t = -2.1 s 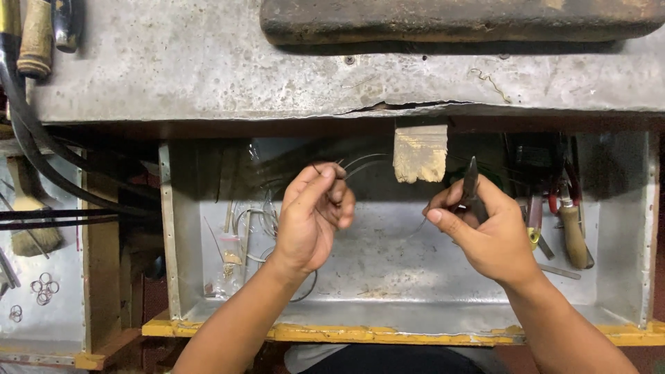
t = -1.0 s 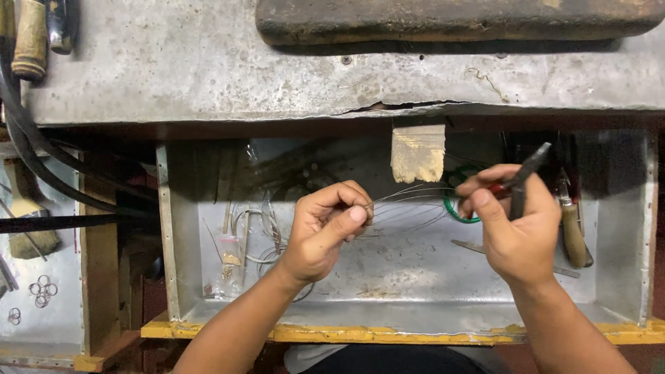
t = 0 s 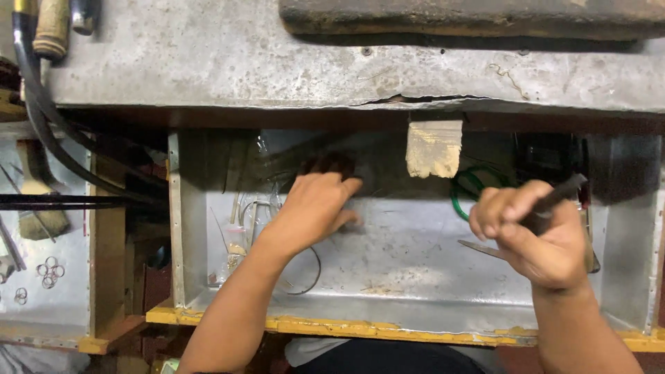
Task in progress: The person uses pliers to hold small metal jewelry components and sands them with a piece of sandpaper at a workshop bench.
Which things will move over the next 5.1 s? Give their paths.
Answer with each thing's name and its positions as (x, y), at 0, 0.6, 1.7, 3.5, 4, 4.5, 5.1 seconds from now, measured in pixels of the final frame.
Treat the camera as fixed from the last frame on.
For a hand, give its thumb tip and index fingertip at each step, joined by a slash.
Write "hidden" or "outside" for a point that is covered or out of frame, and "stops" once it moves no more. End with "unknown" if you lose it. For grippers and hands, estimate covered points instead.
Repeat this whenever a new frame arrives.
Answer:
black pliers: (551, 202) (488, 186) (474, 186) hidden (546, 325) (432, 219) (462, 215)
coil of thin wire: (424, 194) (436, 194) (421, 193) (378, 204) (370, 209) (377, 200) (396, 195)
left hand: (358, 223)/(354, 190) (344, 194)/(336, 192) (411, 216)/(411, 219) (319, 201)/(342, 194) (339, 202)/(359, 202) (368, 202)/(385, 201) (387, 220)/(394, 206)
right hand: (504, 229)/(508, 220) (455, 206)/(458, 199) (442, 200)/(443, 189) unknown

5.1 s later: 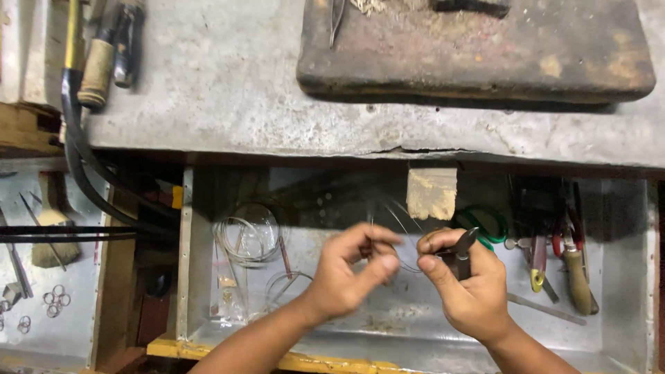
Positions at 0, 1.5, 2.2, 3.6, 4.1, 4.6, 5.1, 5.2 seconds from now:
black pliers: (462, 252) hidden hidden hidden hidden (429, 274) (429, 317) (429, 317)
coil of thin wire: (400, 234) (329, 199) stops
small metal jewelry component: hidden hidden (415, 267) (426, 275) (398, 268) (398, 301) (421, 329) (421, 328)
left hand: (392, 257)/(398, 243) (332, 215)/(327, 225) (416, 270)/(418, 265) (418, 273)/(420, 277) (390, 267)/(395, 263) (391, 304)/(393, 295) (408, 329)/(408, 323) (409, 331)/(410, 325)
right hand: (422, 258)/(428, 250) (418, 289)/(419, 287) (418, 267)/(420, 269) (437, 258)/(434, 266) (496, 223)/(473, 202) (416, 291)/(430, 257) (415, 299)/(410, 281) (417, 297)/(411, 280)

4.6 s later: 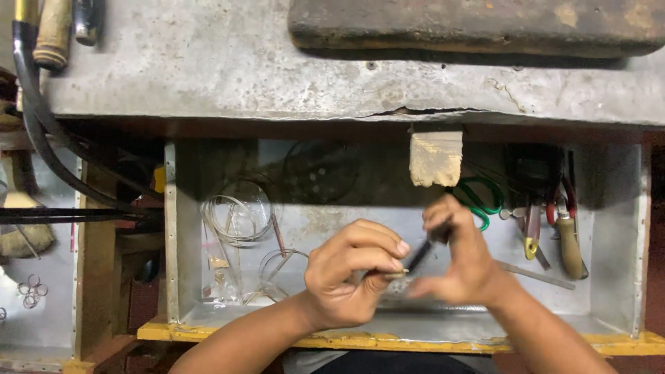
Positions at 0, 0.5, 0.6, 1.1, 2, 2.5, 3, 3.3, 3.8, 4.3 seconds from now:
black pliers: (428, 245) (431, 288) (431, 288) (432, 291) (434, 298) (436, 282) (432, 290) (432, 235) (462, 183) (458, 206)
small metal jewelry component: (403, 271) (425, 299) (426, 299) (430, 305) (437, 316) (435, 311) (431, 302) (419, 244) hidden hidden
left hand: (397, 274)/(398, 265) (414, 299)/(414, 293) (415, 301)/(416, 295) (423, 307)/(421, 302) (423, 322)/(430, 316) (424, 314)/(427, 309) (421, 311)/(425, 299) (412, 260)/(404, 264) (384, 231)/(391, 228) (336, 219)/(365, 209)
right hand: (415, 263)/(429, 228) (416, 271)/(411, 252) (418, 268)/(411, 252) (418, 267)/(415, 255) (418, 270)/(419, 272) (416, 262)/(413, 251) (415, 266)/(413, 254) (420, 233)/(417, 212) (437, 206)/(447, 195) outside

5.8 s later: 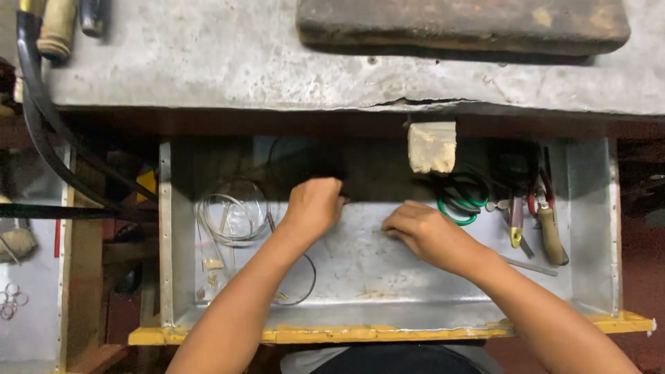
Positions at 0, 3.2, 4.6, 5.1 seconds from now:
red sandpaper sheet: hidden (621, 265) hidden (45, 269)
wooden tool drawer: hidden (394, 232) (414, 226) (409, 174)
left hand: (338, 200)/(332, 203) (198, 272)/(194, 268) (247, 311)/(243, 286) (144, 316)/(142, 317)
right hand: (387, 232)/(389, 234) (660, 257)/outside (465, 308)/(489, 327) (450, 195)/(486, 221)

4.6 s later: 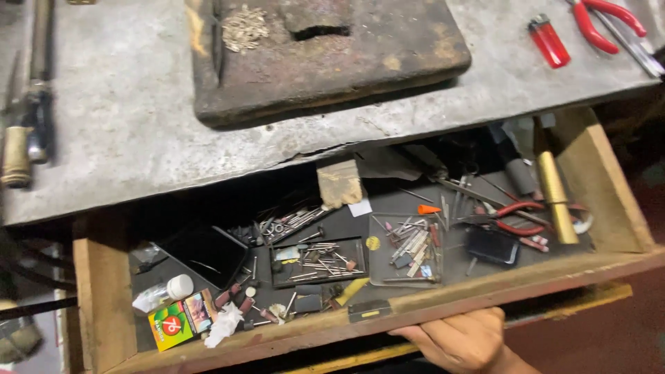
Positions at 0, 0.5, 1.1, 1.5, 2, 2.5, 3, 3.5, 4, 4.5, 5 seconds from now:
green-handled scissors: hidden hidden (414, 213) (412, 219) (488, 200) (424, 312) (416, 330) (425, 320) (418, 216) stops
red sandpaper sheet: hidden (51, 359) (290, 282) (290, 279) (271, 275) (325, 304) (329, 306) (335, 302) (331, 267) (345, 341) (350, 372)
wooden tool drawer: (359, 249) (349, 201) hidden hidden hidden hidden hidden hidden hidden hidden hidden
left hand: (223, 361)/(222, 338) outside (306, 322)/(278, 267) (293, 289)/(271, 239) (283, 281)/(251, 235) (313, 316)/(333, 272) (314, 327)/(352, 278) (332, 327)/(356, 277) (355, 294)/(328, 253) (376, 357)/(376, 356) outside
right hand: (397, 320)/(426, 332) (369, 218)/(407, 234) (420, 213)/(417, 204) (422, 225)/(422, 206) (498, 204)/(495, 185) (406, 349)/(419, 309) (397, 368)/(407, 333) (397, 349)/(437, 310) (393, 271)/(386, 245) (395, 365)/(413, 361) (465, 257)/(461, 275)

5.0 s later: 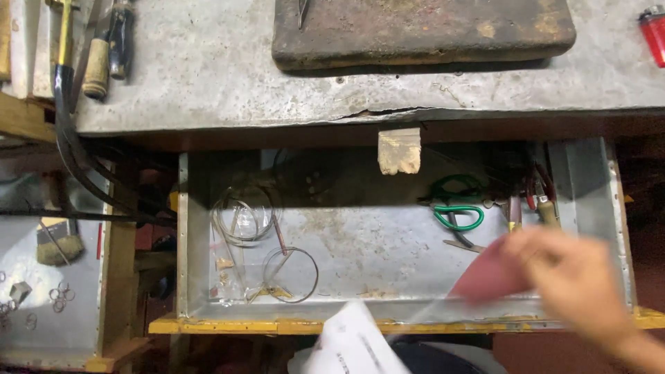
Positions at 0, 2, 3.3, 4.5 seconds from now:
red sandpaper sheet: (351, 345) (478, 371) (230, 178) (248, 163)
small red sandpaper piece: (490, 274) (583, 175) (334, 191) (356, 199)
left hand: (281, 350)/(276, 361) (464, 365)/outside (227, 190)/(209, 180) (350, 208)/(351, 204)
right hand: (503, 251)/(494, 269) (619, 134)/(568, 161) (455, 168)/(477, 193) (387, 230)/(395, 226)

